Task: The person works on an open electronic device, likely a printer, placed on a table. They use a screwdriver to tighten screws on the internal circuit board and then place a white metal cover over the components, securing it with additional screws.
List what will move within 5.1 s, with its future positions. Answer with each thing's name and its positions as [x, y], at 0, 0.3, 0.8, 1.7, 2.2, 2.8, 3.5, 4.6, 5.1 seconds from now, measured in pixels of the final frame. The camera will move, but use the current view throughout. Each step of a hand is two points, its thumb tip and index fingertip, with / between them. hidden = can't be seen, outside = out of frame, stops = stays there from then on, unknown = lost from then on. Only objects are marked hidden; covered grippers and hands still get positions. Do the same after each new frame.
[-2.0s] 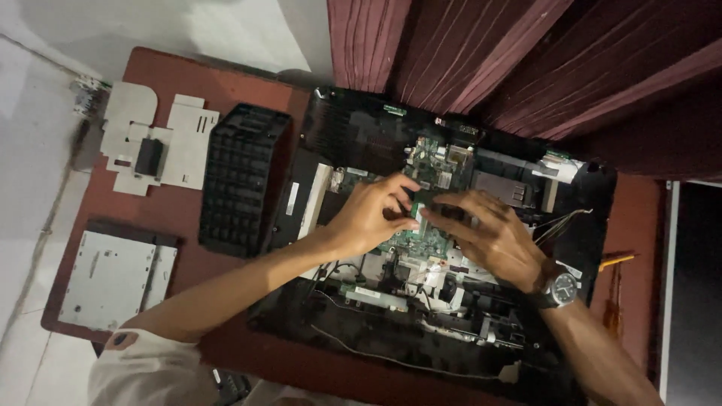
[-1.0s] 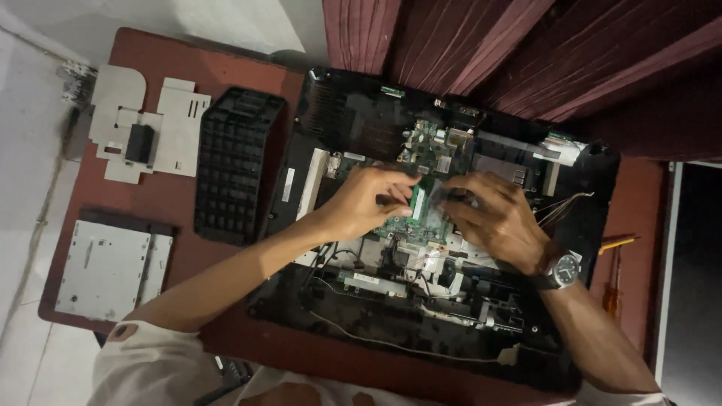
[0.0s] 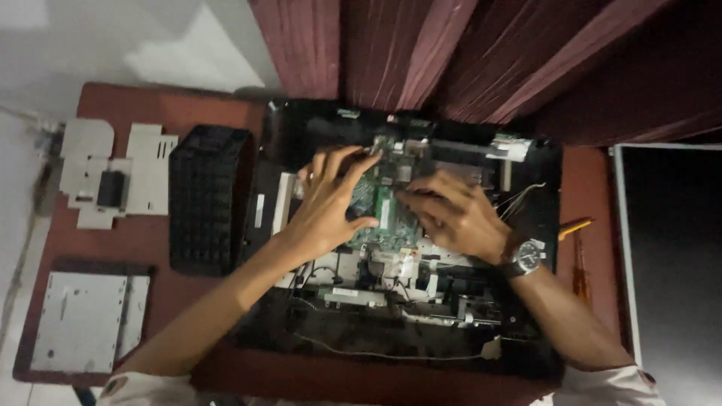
silver metal shield cover: [115, 174] [115, 174] [115, 174] [65, 165] [343, 154] [356, 181] [345, 189] [347, 193] [346, 184]
green memory module: [385, 211] [381, 211] [377, 217] [357, 241] hidden hidden hidden hidden hidden
left hand: [375, 221]/[377, 158] [375, 221]/[371, 151] [329, 208]/[309, 132] [59, 180]/[24, 154] [340, 197]/[348, 158] [359, 208]/[353, 178] [299, 235]/[310, 195] [316, 238]/[318, 213] [323, 230]/[325, 205]
right hand: [414, 206]/[404, 201] [413, 214]/[394, 213] [411, 228]/[388, 224] [444, 276]/[439, 259] [362, 219]/[345, 183] [357, 232]/[348, 209] [352, 232]/[340, 203] [361, 230]/[344, 198] [358, 228]/[345, 193]

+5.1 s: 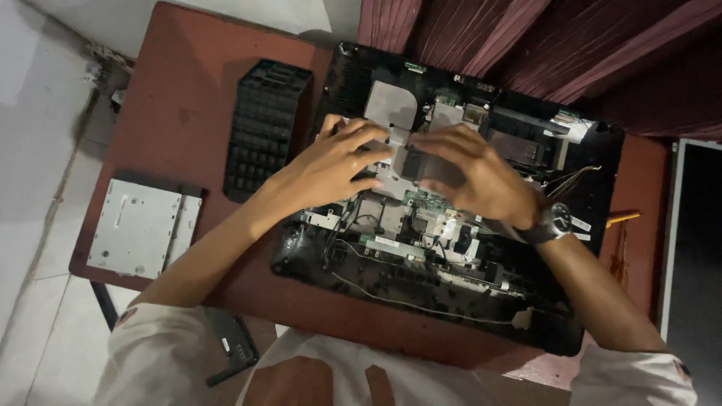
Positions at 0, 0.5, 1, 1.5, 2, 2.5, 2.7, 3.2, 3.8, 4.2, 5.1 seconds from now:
silver metal shield cover: [411, 141] [410, 140] [413, 138] [408, 139] [410, 141] [418, 143] [427, 147] [419, 149] [417, 149] [417, 146] [415, 142]
large orange-handled screwdriver: [618, 268] [618, 268] [618, 268] [618, 268] [618, 268] [618, 268] [618, 268] [618, 268] [614, 247] [613, 228] hidden
left hand: [380, 183]/[386, 158] [379, 183]/[387, 159] [380, 186]/[390, 158] [382, 183]/[388, 156] [382, 188]/[394, 159] [361, 179]/[414, 173] [358, 179]/[421, 171] [368, 183]/[414, 178] [402, 189]/[407, 182] [400, 185]/[404, 180] [407, 182]/[424, 144]
right hand: [420, 185]/[413, 147] [410, 183]/[409, 157] [409, 182]/[408, 155] [410, 184]/[407, 157] [408, 187]/[406, 159] [550, 199]/[553, 176] [640, 214]/[649, 209] [625, 230]/[622, 229] [624, 208]/[633, 191] [626, 223]/[632, 230] [493, 208]/[494, 178]

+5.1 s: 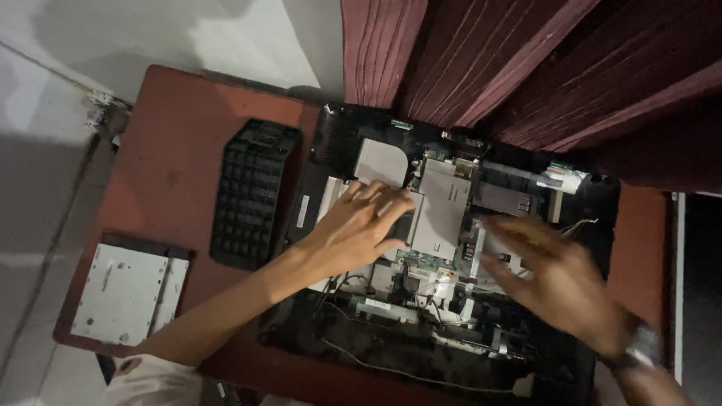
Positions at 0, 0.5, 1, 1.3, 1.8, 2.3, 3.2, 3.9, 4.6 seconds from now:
silver metal shield cover: [406, 201] [407, 197] [405, 198] [403, 200] [403, 201] [400, 191] [399, 188] [392, 185] [401, 185]
small yellow screwdriver: hidden hidden hidden hidden [447, 180] [424, 184] [439, 177] [402, 185] [444, 197]
left hand: [400, 240]/[415, 203] [388, 243]/[406, 189] [383, 244]/[412, 228] [381, 246]/[411, 225] [362, 244]/[409, 220] [369, 247]/[397, 229] [379, 244]/[394, 230] [380, 240]/[405, 216] [394, 242]/[398, 244]
right hand: [490, 267]/[489, 236] [442, 252]/[444, 222] [459, 246]/[438, 227] [479, 237]/[444, 213] [486, 220]/[452, 192] [457, 207]/[434, 184] [436, 194]/[432, 160] [421, 201]/[395, 171] [439, 205]/[491, 187]

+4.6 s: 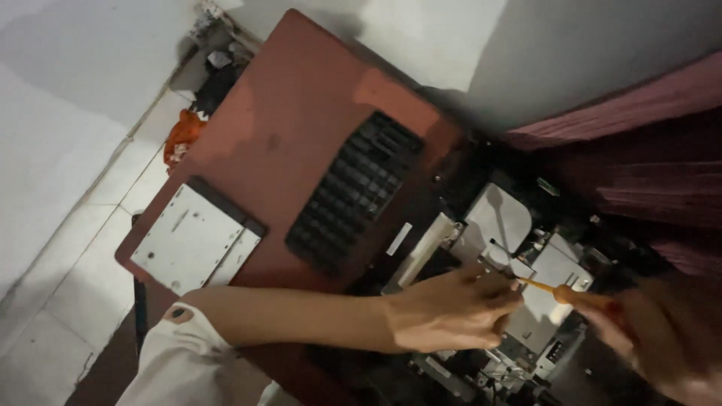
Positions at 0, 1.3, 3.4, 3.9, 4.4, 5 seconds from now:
silver metal shield cover: [519, 259] [499, 247] [498, 263] stops
silver optical drive: [194, 240] [194, 240] [235, 161] [233, 159] [226, 157] [217, 147]
small yellow screwdriver: [564, 294] [502, 266] hidden hidden hidden hidden
left hand: [483, 316]/[488, 321] [487, 352]/[474, 357] [276, 210]/[226, 130] [276, 211]/[225, 131] [276, 208]/[231, 132] [260, 186]/[210, 122]
right hand: [571, 316]/[650, 328] [507, 283]/[514, 293] unknown

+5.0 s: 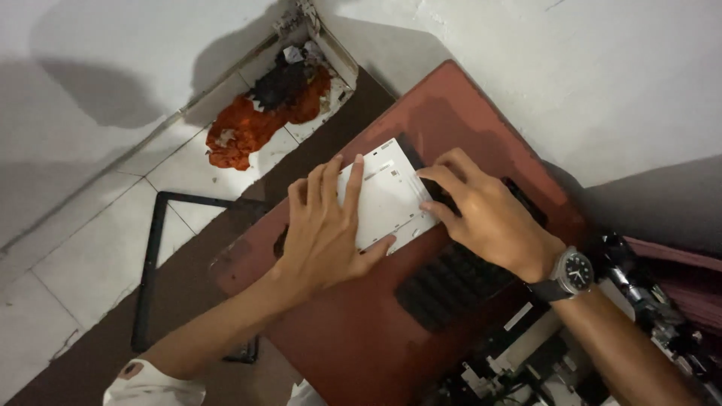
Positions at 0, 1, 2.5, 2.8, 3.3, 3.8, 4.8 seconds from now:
silver optical drive: [384, 196] [391, 188] [406, 208] stops
left hand: [395, 235]/[361, 159] [387, 233]/[362, 163] outside outside outside [573, 402]/[627, 402] [563, 396]/[612, 391]
right hand: [424, 204]/[420, 175] [440, 208]/[438, 182] outside outside outside outside outside

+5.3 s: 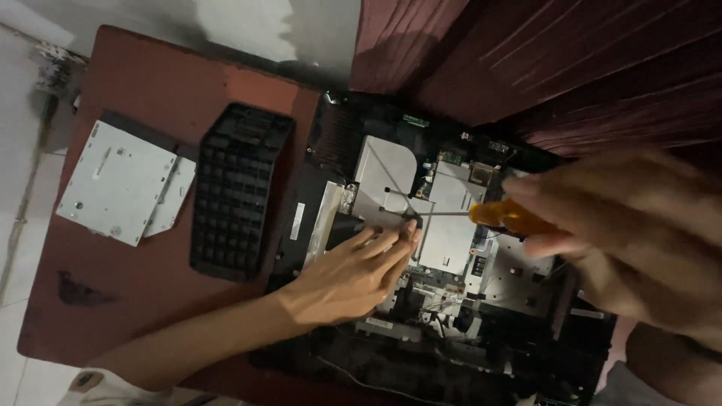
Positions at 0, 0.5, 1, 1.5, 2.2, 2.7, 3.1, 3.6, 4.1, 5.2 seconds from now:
large orange-handled screwdriver: [508, 215] [529, 209] [516, 256] [512, 218] [502, 239] [498, 236] [510, 229] [526, 249] outside [560, 344]
left hand: [393, 274]/[413, 239] [429, 277]/[423, 213] [523, 242]/[510, 190] [499, 232]/[508, 214] [511, 255]/[512, 235] [518, 262]/[515, 230] [517, 262]/[511, 227] [511, 235]/[461, 226] [409, 277]/[438, 262] [409, 272]/[423, 266]
right hand: [546, 230]/[521, 179] [447, 214]/[591, 212] [557, 243]/[530, 195] [484, 209]/[556, 186] [474, 200]/[555, 198] [505, 153]/[599, 209] [507, 131]/[589, 174] [488, 224]/[554, 183] [622, 360]/[711, 325] [549, 302]/[604, 274]

